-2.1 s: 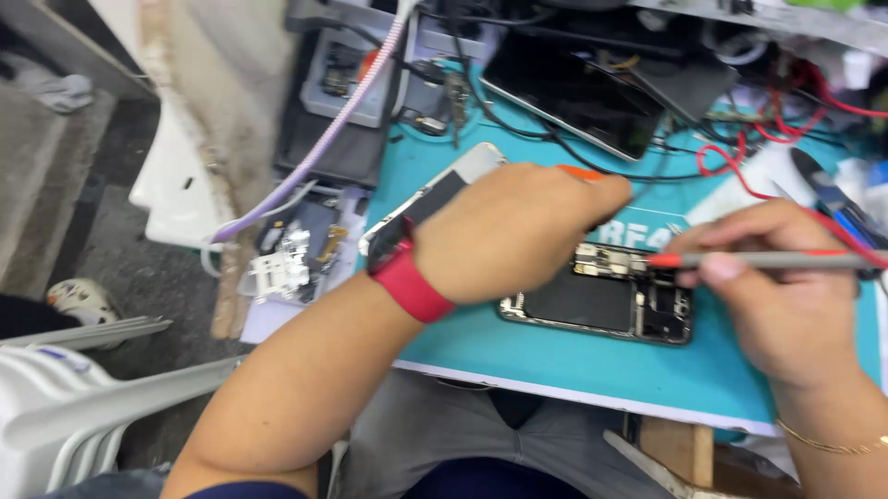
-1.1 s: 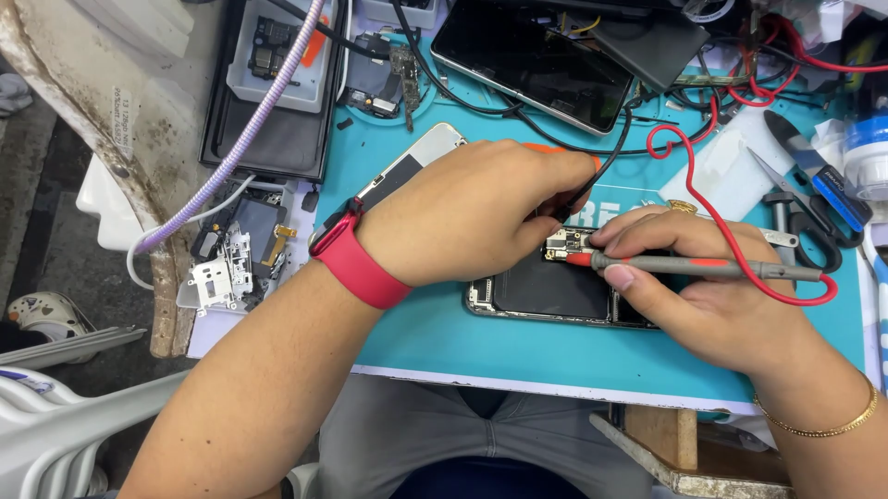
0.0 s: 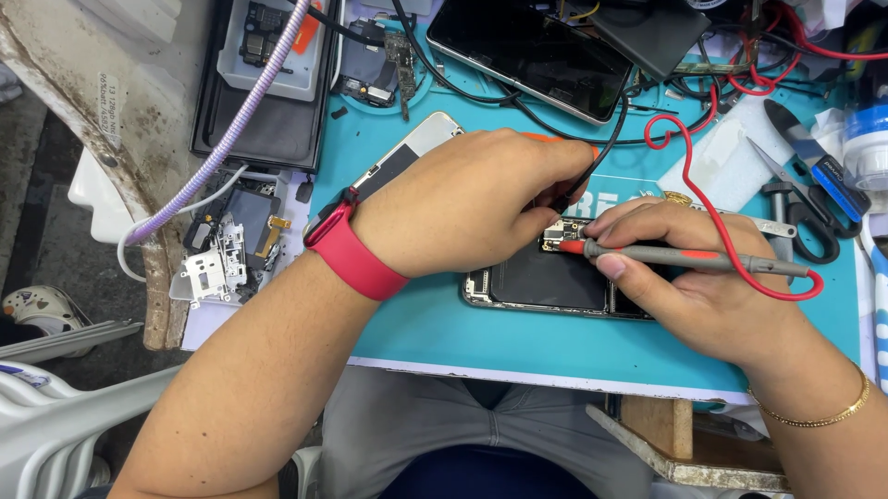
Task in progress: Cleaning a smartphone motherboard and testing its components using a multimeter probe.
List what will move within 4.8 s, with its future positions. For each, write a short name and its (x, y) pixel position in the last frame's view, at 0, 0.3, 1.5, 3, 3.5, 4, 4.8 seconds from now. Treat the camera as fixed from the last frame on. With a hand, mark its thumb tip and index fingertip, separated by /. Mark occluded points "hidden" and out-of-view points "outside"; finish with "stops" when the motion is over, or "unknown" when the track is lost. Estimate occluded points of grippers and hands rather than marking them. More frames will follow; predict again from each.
grey and red multimeter probe: (680, 258) (680, 259) (719, 262) (683, 282) (720, 242) (706, 247) (714, 243)
right hand: (603, 260)/(600, 247) (603, 261)/(603, 247) (626, 257)/(633, 241) (594, 271)/(596, 267) (626, 240)/(640, 242) (613, 247)/(621, 249) (620, 247)/(633, 246)

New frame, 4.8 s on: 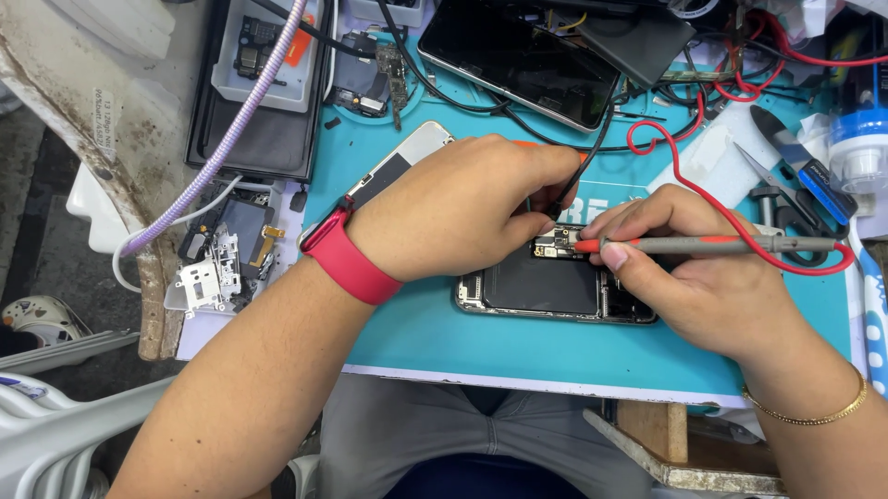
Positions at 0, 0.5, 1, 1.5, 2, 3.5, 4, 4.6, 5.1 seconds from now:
grey and red multimeter probe: (701, 245) (696, 248) (692, 251) (695, 251) (697, 249) (698, 248) (699, 247) (696, 248) (722, 218)
black multimeter probe lead: (558, 202) (558, 200) (557, 202) (558, 203) (555, 202) (553, 202) (553, 203) (553, 203) (613, 210)
left hand: (536, 220)/(547, 213) (533, 219)/(547, 214) (533, 221)/(545, 214) (538, 221)/(550, 207) (536, 220)/(547, 213) (536, 221)/(547, 211) (536, 221)/(546, 211) (536, 222)/(547, 211) (539, 225)/(559, 226)
right hand: (609, 250)/(622, 249) (603, 251)/(610, 256) (602, 251)/(610, 256) (603, 250)/(609, 250) (603, 251)/(608, 252) (603, 250)/(609, 249) (605, 248)/(613, 250) (604, 249)/(611, 248) (643, 226)/(657, 233)

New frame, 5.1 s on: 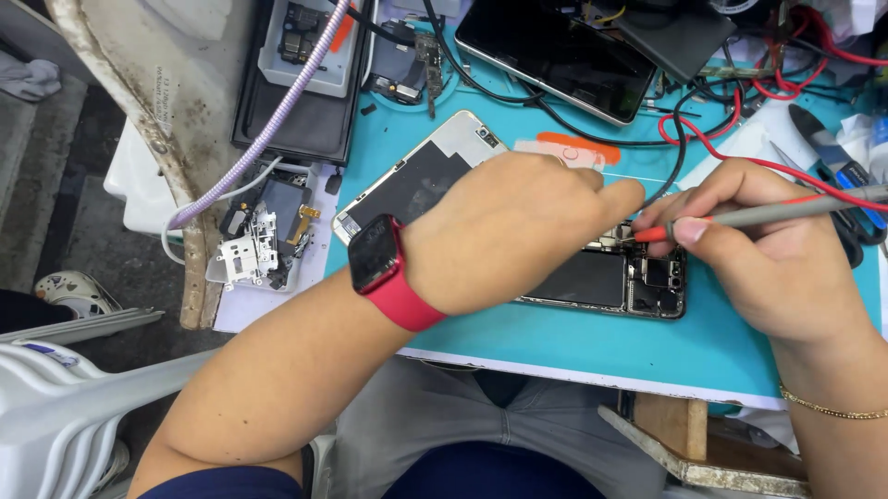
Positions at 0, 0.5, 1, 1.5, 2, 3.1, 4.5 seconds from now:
grey and red multimeter probe: (760, 215) (760, 213) (763, 222) (735, 237) stops
black multimeter probe lead: (649, 202) (661, 215) (594, 196) stops
left hand: (573, 216)/(594, 216) (582, 223)/(601, 224) (566, 213)/(574, 204) stops
right hand: (677, 221)/(691, 228) (684, 221)/(692, 223) (661, 224)/(671, 228) (637, 240)/(643, 239) stops

